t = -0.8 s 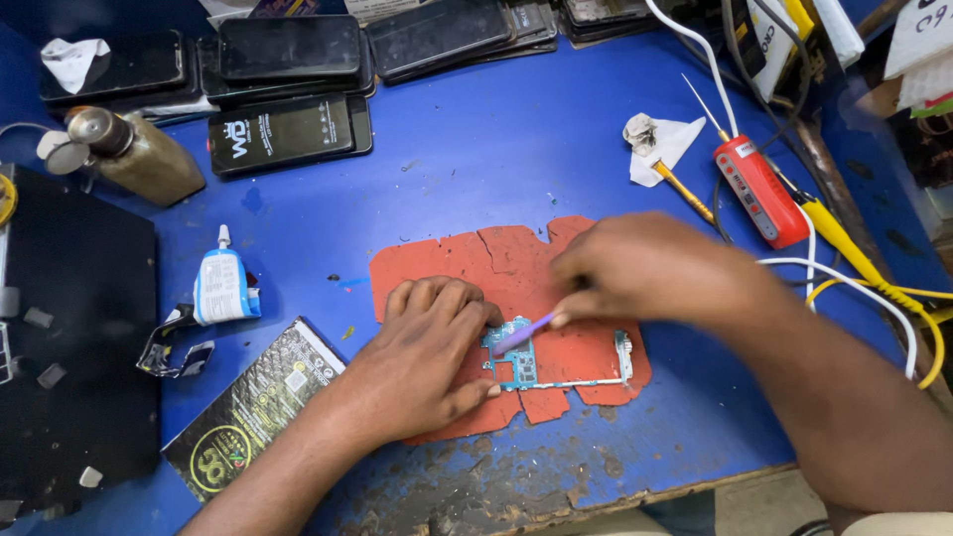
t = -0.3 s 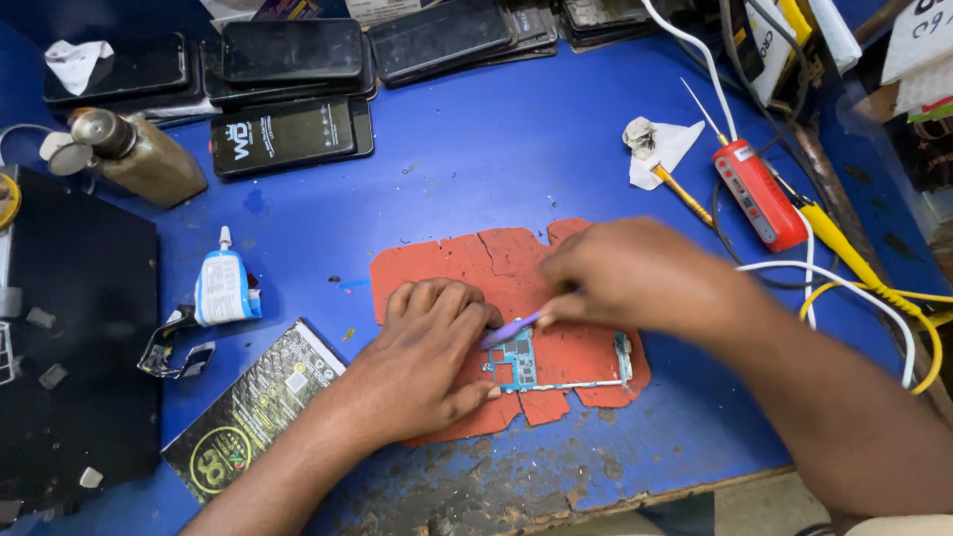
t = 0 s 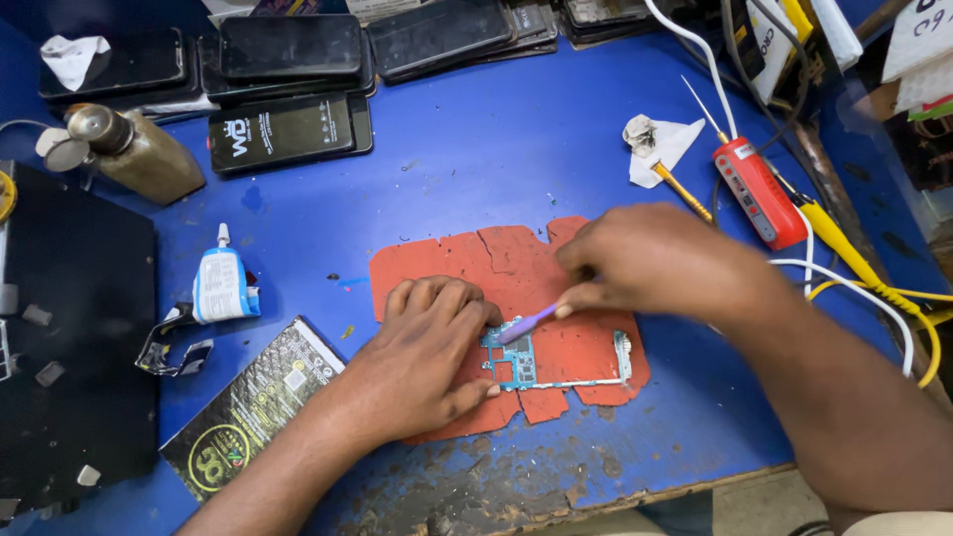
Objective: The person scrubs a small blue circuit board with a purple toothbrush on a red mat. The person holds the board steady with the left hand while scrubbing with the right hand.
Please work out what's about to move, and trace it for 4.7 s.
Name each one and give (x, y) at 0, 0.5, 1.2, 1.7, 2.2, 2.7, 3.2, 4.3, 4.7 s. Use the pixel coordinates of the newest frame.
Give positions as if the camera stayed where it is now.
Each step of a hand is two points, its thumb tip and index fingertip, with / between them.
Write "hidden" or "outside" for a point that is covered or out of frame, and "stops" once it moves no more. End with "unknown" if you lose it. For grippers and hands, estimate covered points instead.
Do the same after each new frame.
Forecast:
right hand: (563, 321)/(589, 290) (540, 328)/(563, 302) (560, 328)/(584, 297) (555, 322)/(587, 291) (554, 332)/(583, 304) (556, 327)/(587, 296) (541, 334)/(572, 303) (564, 324)/(592, 285) (560, 326)/(574, 294)

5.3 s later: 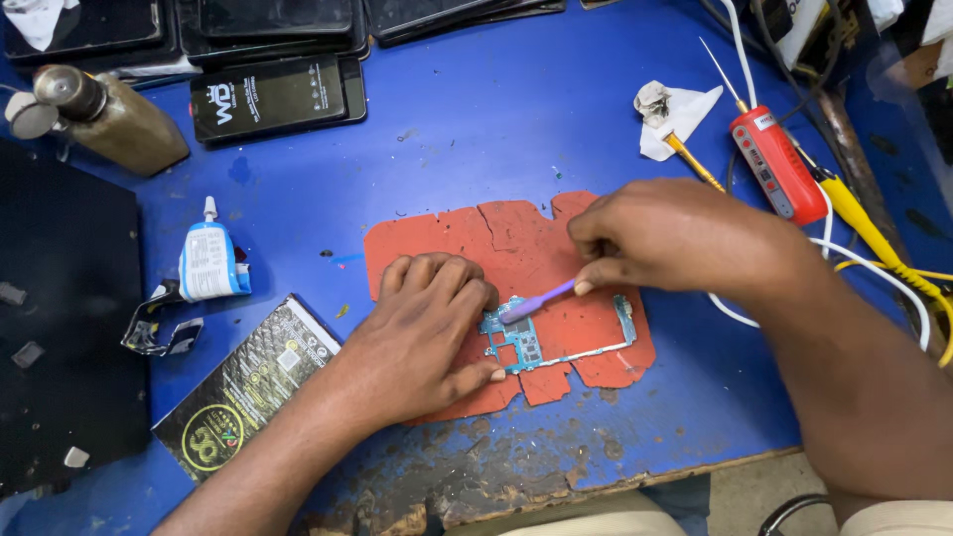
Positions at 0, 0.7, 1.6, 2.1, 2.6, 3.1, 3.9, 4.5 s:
right hand: (560, 307)/(588, 270) (558, 311)/(587, 275) (553, 314)/(570, 281) (572, 313)/(596, 276) (559, 325)/(569, 294) (586, 311)/(615, 284) (559, 320)/(580, 288) (578, 319)/(599, 291)

